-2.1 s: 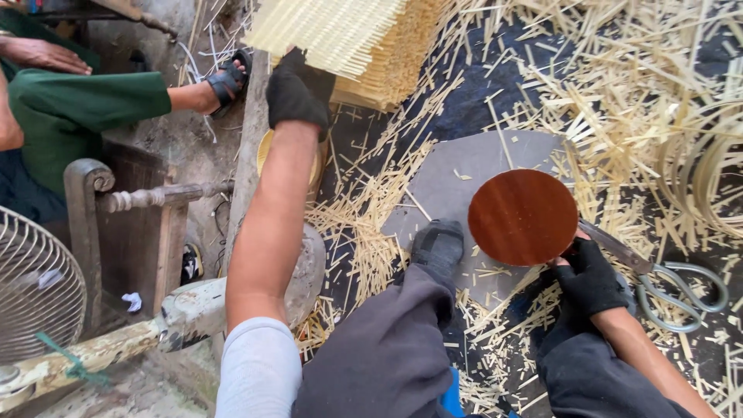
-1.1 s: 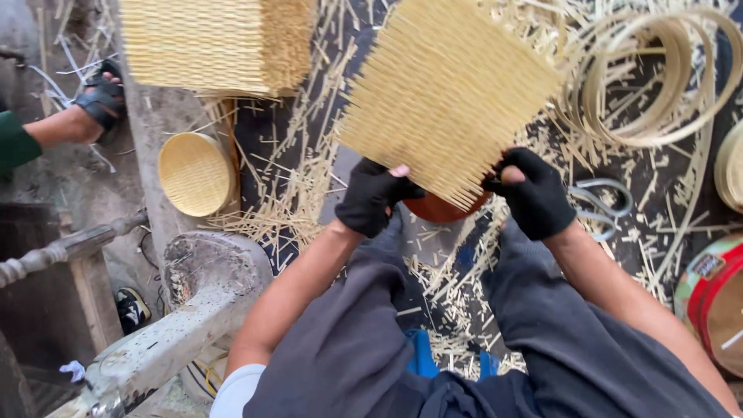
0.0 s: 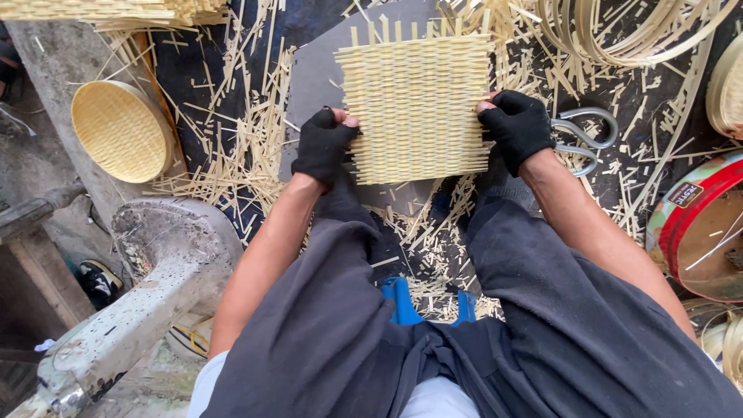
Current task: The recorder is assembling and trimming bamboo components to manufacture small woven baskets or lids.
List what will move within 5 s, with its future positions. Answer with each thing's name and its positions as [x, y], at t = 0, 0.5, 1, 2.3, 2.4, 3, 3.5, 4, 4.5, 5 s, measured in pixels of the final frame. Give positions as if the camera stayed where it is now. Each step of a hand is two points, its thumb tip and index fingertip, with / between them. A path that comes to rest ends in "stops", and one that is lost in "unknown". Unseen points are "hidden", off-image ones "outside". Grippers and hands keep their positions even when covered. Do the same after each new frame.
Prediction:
large metal scissors: [571, 135] [571, 135] [571, 135] [540, 128] [536, 133] [576, 157] [532, 161] [523, 158] [519, 155] [513, 136]
left hand: [356, 120]/[355, 121] [357, 121]/[355, 122] [352, 120]/[350, 120] [353, 136]/[349, 137] [355, 139]/[349, 140] [423, 164]/[424, 104] stops
right hand: [481, 106]/[480, 105] [489, 101]/[483, 96] [491, 104]/[493, 94] [567, 148]/[570, 127] [561, 160]/[556, 117] [596, 180]/[572, 106] [536, 166]/[520, 120] [527, 163]/[511, 113] [520, 163]/[506, 109] [516, 145]/[501, 90]

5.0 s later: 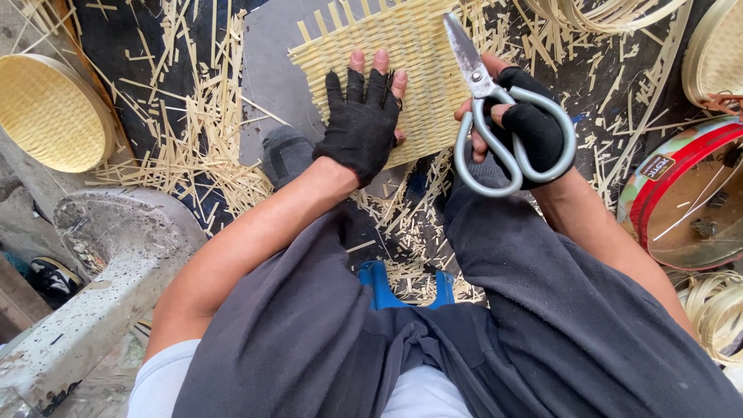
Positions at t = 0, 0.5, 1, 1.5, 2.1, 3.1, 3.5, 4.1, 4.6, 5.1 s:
square woven bamboo mat: [381, 79] [383, 83] [382, 82] [379, 82] [380, 84] [386, 90] [386, 87] [386, 78] [404, 50] [418, 55]
round reddish-brown disc: hidden hidden hidden hidden hidden hidden hidden hidden [404, 53] [418, 58]
large metal scissors: [493, 107] [522, 152] [516, 161] [531, 176] [528, 182] [522, 172] stops
left hand: [401, 136]/[401, 70] [401, 135]/[400, 69] [402, 136]/[404, 67] [401, 134]/[402, 65] [403, 135]/[402, 66] [320, 119]/[295, 95] [325, 112]/[323, 109] [325, 104]/[318, 104] [317, 84]/[309, 84] [327, 85]/[321, 86]
right hand: [497, 117]/[479, 56] [531, 156]/[508, 103] [521, 167]/[498, 116] [539, 185]/[515, 138] [536, 187]/[514, 140] [485, 94]/[492, 78] [445, 71]/[449, 60] [454, 64]/[458, 53] [497, 53]/[502, 39] [504, 60]/[507, 52]

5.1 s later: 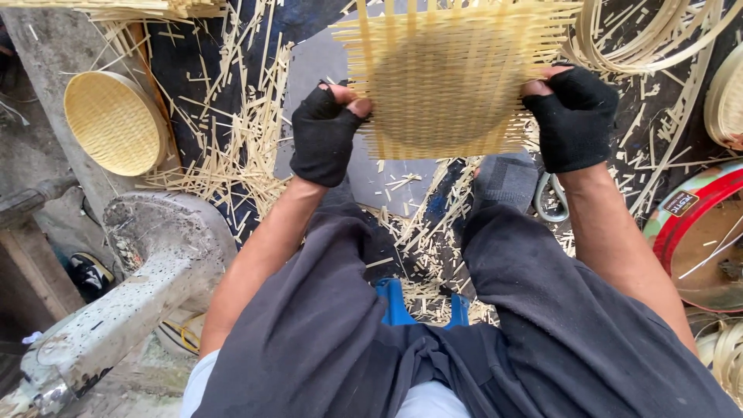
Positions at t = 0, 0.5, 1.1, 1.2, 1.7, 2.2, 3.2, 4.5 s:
square woven bamboo mat: [448, 81] [436, 97] [424, 113] [429, 113] [420, 105] [429, 95] [417, 100] [419, 97]
round reddish-brown disc: [448, 84] [436, 94] hidden hidden hidden hidden hidden hidden
left hand: [365, 104]/[359, 104] [362, 111]/[357, 111] [367, 103]/[359, 99] [366, 92]/[356, 76] [433, 134]/[395, 68] [411, 133]/[428, 57] [358, 110]/[356, 112] [412, 148]/[410, 100]
right hand: [528, 89]/[531, 82] [507, 97]/[509, 98] [478, 128]/[480, 133] [472, 135]/[475, 139] [465, 147]/[460, 155] [472, 105]/[475, 98] [465, 110]/[473, 107] [438, 141]/[441, 107]

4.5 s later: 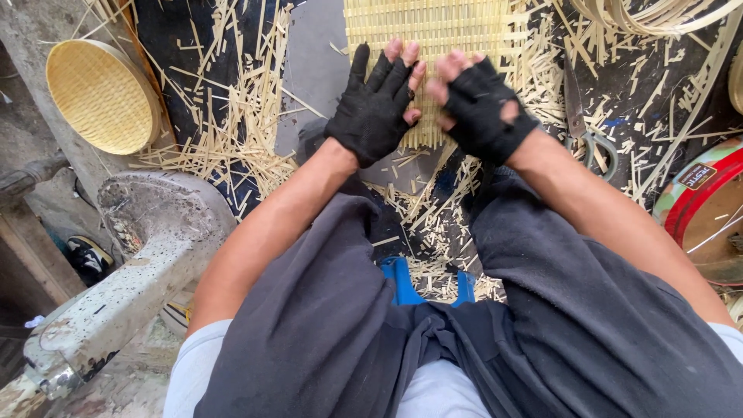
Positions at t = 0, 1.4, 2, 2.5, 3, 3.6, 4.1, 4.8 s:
left hand: [420, 116]/[418, 62] [422, 118]/[421, 65] [425, 121]/[425, 65] [423, 121]/[423, 62] [425, 120]/[425, 61] [419, 41]/[432, 31] [344, 49]/[350, 49] [410, 54]/[420, 47]
right hand: [448, 108]/[452, 69] [539, 7]/outside [673, 12]/[681, 9] [686, 14]/[695, 31] [742, 18]/[733, 40] [620, 103]/[608, 112] unknown

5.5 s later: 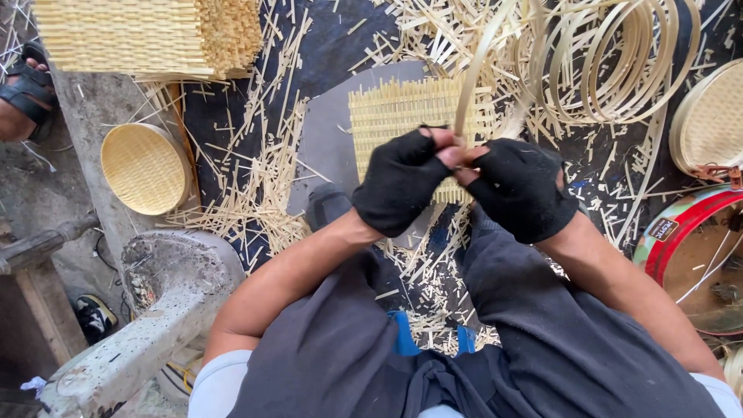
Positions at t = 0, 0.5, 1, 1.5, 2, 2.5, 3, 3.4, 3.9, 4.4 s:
thin bamboo hoop: [492, 67] [423, 131] [412, 134] [412, 131] [407, 138] [416, 137] [415, 133] [416, 127] [412, 136] [409, 137]
left hand: [455, 153]/[460, 144] [357, 140]/[359, 121] [358, 150]/[353, 128] [359, 143]/[352, 127] [357, 143]/[352, 126] [366, 139]/[359, 125] [365, 139]/[361, 125] [359, 137]/[362, 97] [370, 98]/[361, 110] [375, 96]/[364, 113]
right hand: [462, 167]/[467, 159] [497, 126]/[492, 105] [466, 125]/[467, 122] [464, 122]/[468, 127] [464, 124]/[468, 130] [468, 120]/[473, 125] [468, 118]/[471, 122] [462, 115]/[468, 120] [455, 138]/[459, 98] [446, 90]/[447, 91]

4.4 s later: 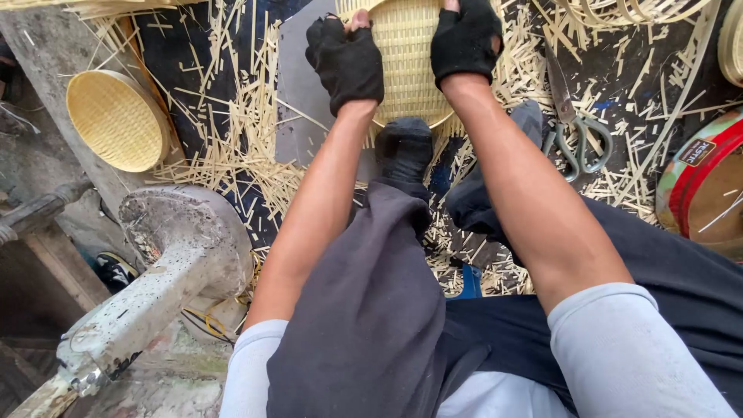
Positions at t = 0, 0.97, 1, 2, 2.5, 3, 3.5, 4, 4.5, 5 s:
square woven bamboo mat: [406, 63] [408, 68] [408, 67] [407, 63] [411, 80] [406, 77] [422, 69] [414, 64] [408, 71] [408, 67]
thin bamboo hoop: [406, 63] [408, 68] [408, 67] [409, 60] [413, 78] [408, 74] [421, 70] [416, 67] stops
left hand: [361, 12]/[351, 37] [360, 23]/[350, 42] [360, 23]/[350, 40] outside [380, 30]/[379, 33] [377, 5]/[377, 12] [380, 0]/[379, 8] [383, 6]/[378, 8] outside/[378, 9] [356, 55]/[358, 62]
right hand: outside [457, 1]/[460, 15] [456, 1]/[460, 14] outside unknown

